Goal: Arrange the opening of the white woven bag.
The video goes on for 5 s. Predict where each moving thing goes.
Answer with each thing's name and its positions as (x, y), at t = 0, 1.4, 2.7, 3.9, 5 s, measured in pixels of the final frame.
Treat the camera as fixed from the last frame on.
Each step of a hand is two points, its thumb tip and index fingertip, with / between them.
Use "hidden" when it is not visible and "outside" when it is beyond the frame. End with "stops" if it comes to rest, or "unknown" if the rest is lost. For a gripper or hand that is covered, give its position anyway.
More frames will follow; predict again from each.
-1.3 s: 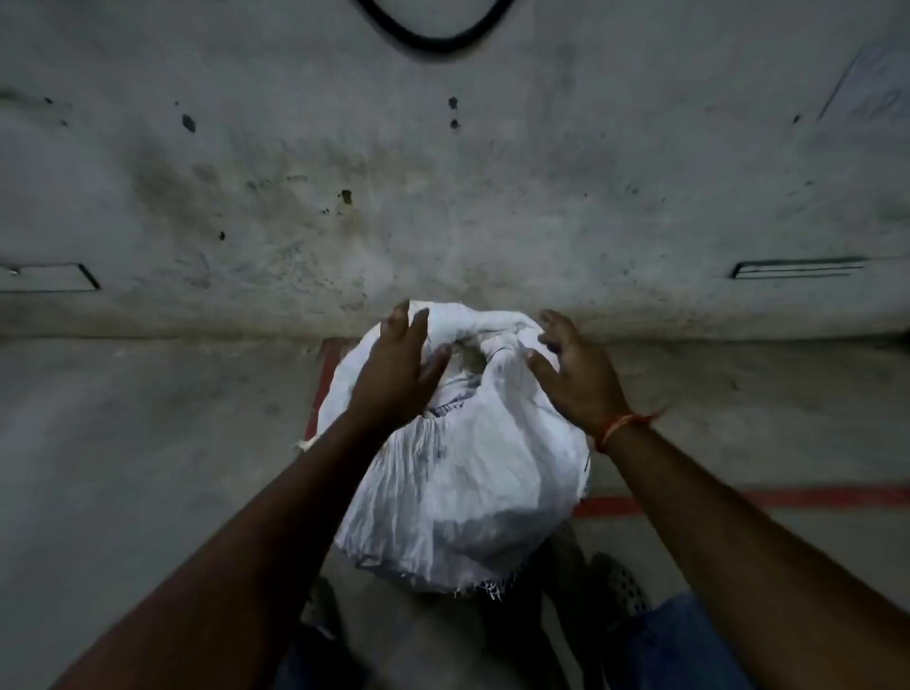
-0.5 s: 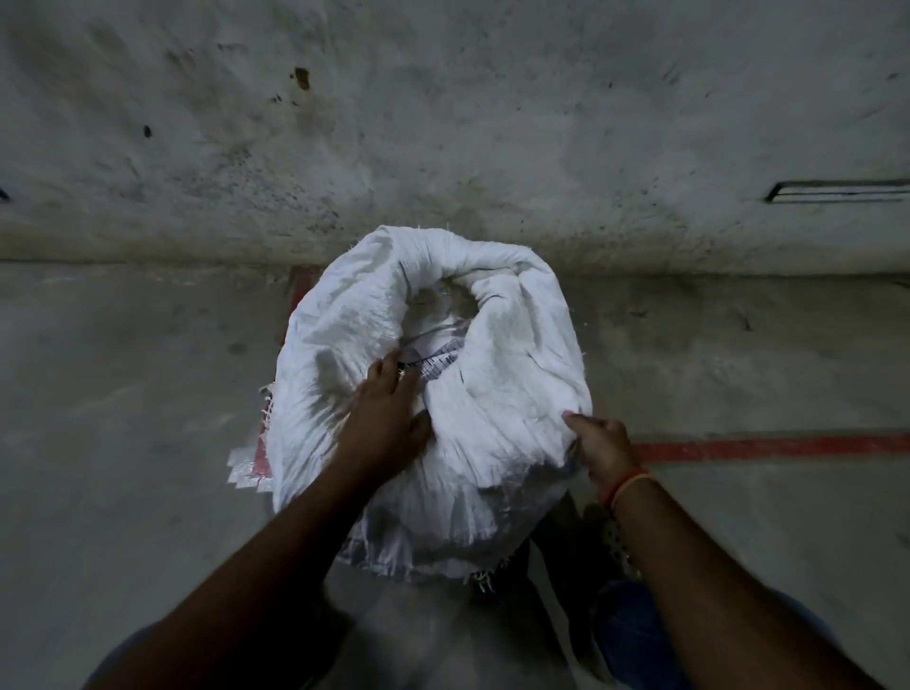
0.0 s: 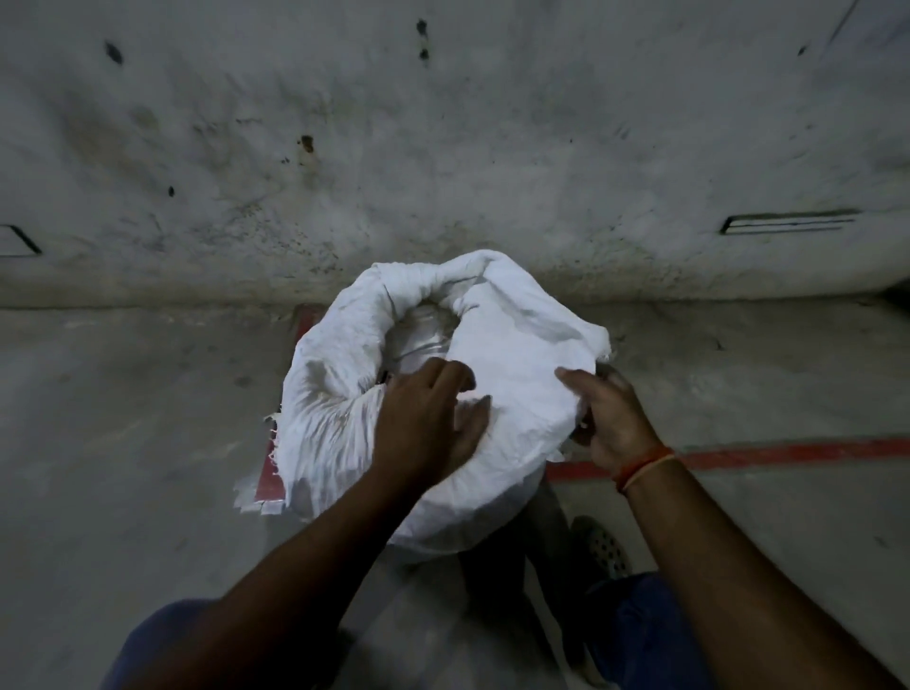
white woven bag: (441, 401) (447, 436) (455, 445) (427, 425) (423, 382)
left hand: (485, 397)/(468, 391) (561, 343)/(564, 335) (552, 343)/(576, 306) (484, 314)/(502, 295) (446, 192)/(455, 207)
right hand: (555, 368)/(556, 358) (607, 332)/(589, 332) (605, 338)/(587, 344) (524, 303)/(532, 306) (501, 175)/(499, 169)

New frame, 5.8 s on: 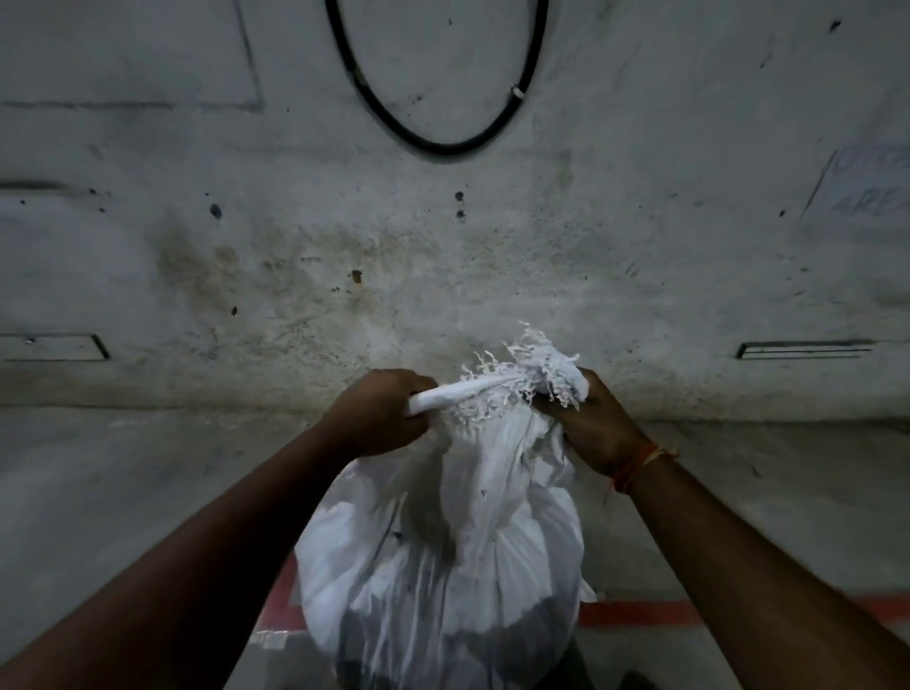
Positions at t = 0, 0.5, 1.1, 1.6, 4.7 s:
white woven bag: (448, 529) (450, 528) (450, 529) (444, 523) (446, 497)
left hand: (428, 413)/(433, 402) (459, 396)/(454, 394) (476, 391)/(479, 371) (351, 417)/(367, 404) (329, 254)/(347, 275)
right hand: (526, 393)/(518, 377) (514, 394)/(514, 363) (476, 410)/(479, 397) (520, 423)/(522, 392) (526, 410)/(526, 395)

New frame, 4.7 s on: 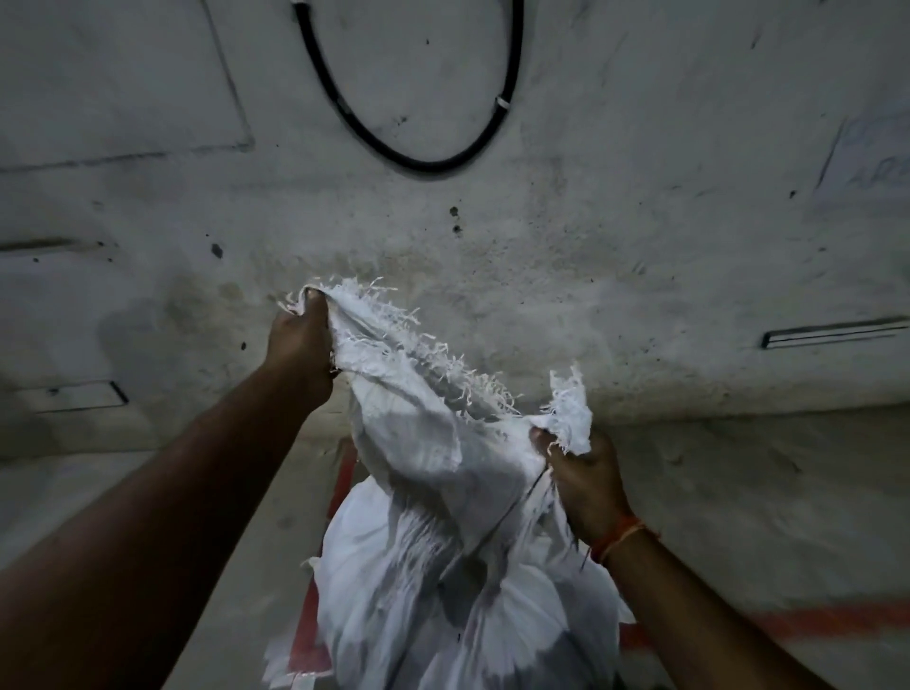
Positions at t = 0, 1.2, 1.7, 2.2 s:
white woven bag: (455, 534) (440, 513) (443, 514) (461, 519)
left hand: (315, 288)/(336, 306) (370, 284)/(409, 287) (457, 461)/(463, 387) (447, 428)/(443, 401)
right hand: (534, 431)/(533, 416) (422, 444)/(428, 385) (449, 385)/(450, 363) (454, 365)/(451, 346)

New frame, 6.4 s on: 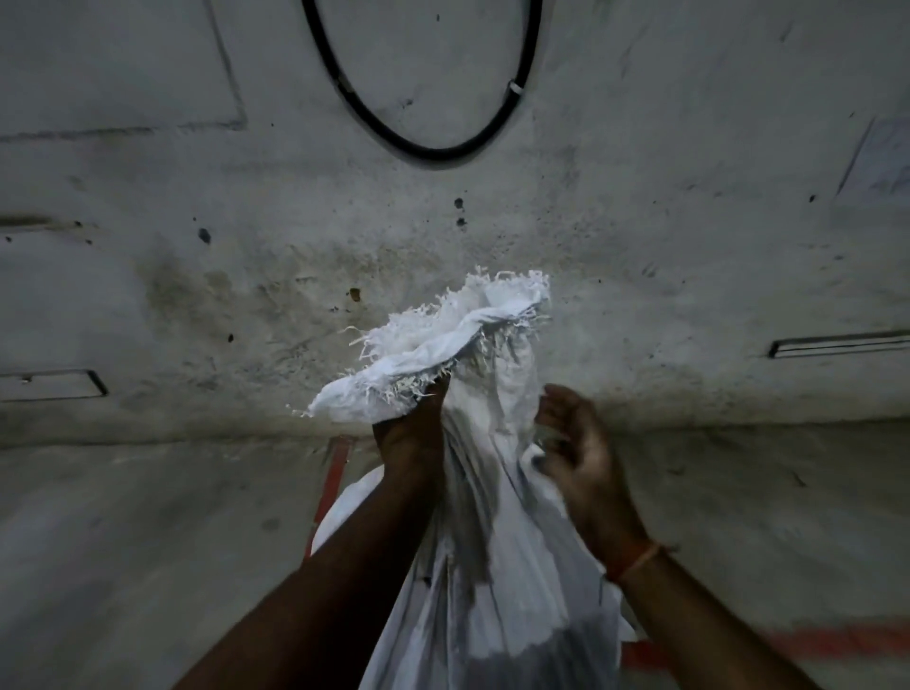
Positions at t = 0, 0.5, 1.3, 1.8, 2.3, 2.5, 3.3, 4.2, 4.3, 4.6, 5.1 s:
white woven bag: (483, 519) (461, 532) (467, 525) (471, 522) (459, 523) (458, 517) (462, 524) (467, 532) (464, 539) (461, 549) (464, 540)
left hand: (444, 373)/(426, 365) (503, 334)/(491, 300) unknown
right hand: (529, 447)/(542, 396) (430, 397)/(451, 352) unknown

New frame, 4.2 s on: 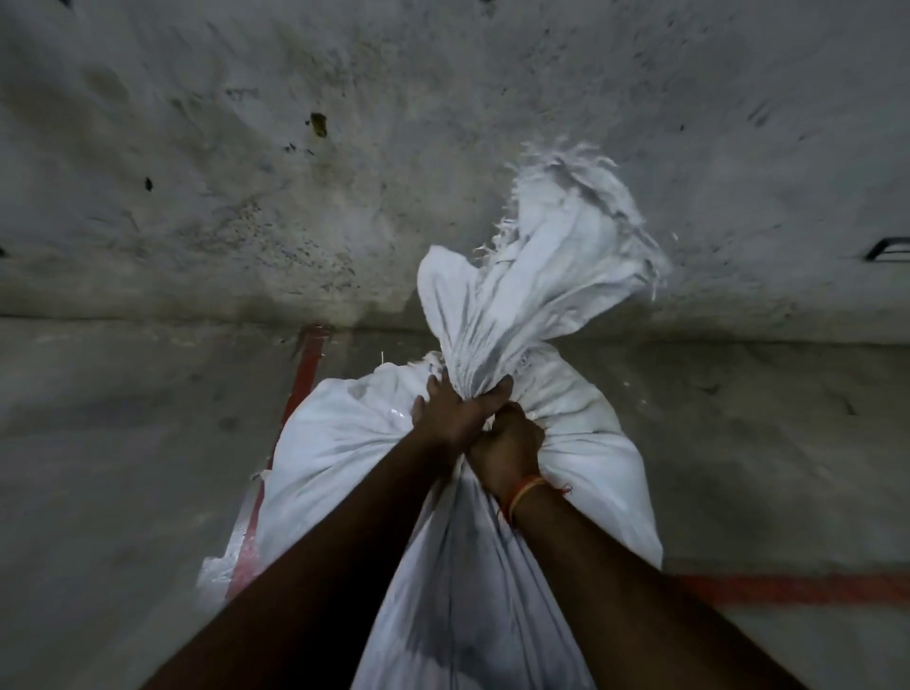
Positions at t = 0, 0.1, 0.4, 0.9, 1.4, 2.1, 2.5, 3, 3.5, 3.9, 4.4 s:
white woven bag: (469, 477) (465, 486) (462, 498) (464, 490) (468, 488) (468, 475) (482, 452) (472, 479) (465, 477) (452, 479) (453, 481)
left hand: (516, 375)/(463, 361) (510, 381)/(479, 363) (524, 427)/(479, 405) (472, 399)/(482, 404) (464, 375)/(484, 399) (523, 423)/(446, 343) (528, 361)/(505, 315) (494, 359)/(521, 337) (499, 359)/(502, 343) (489, 375)/(453, 337) (504, 392)/(381, 346)
right hand: (467, 417)/(485, 408) (478, 408)/(489, 408) (483, 419)/(488, 422) (454, 441)/(472, 451) (457, 471)/(470, 437) (480, 287)/(490, 287) (510, 370)/(564, 300) unknown

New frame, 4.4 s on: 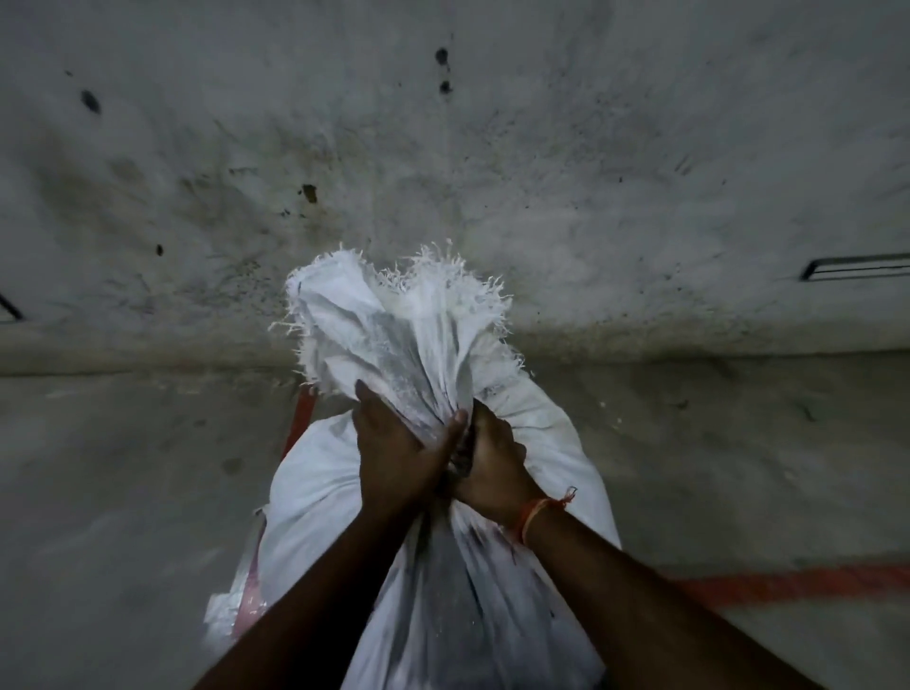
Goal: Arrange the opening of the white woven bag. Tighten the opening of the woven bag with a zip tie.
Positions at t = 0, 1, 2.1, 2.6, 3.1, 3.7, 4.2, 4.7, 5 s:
white woven bag: (444, 505) (478, 561) (478, 561) (478, 561) (478, 561) (478, 561) (478, 561) (478, 561) (437, 476)
white zip tie: hidden hidden outside outside outside outside (788, 540) (589, 436) (634, 445)
left hand: (464, 413)/(366, 382) outside outside outside outside (863, 645)/(868, 601) outside (500, 610)/(538, 611) (456, 461)/(410, 492)
right hand: (427, 474)/(458, 409) outside outside outside outside (867, 619)/(847, 609) (711, 631)/(774, 504) (596, 470)/(600, 449) (642, 478)/(634, 471)

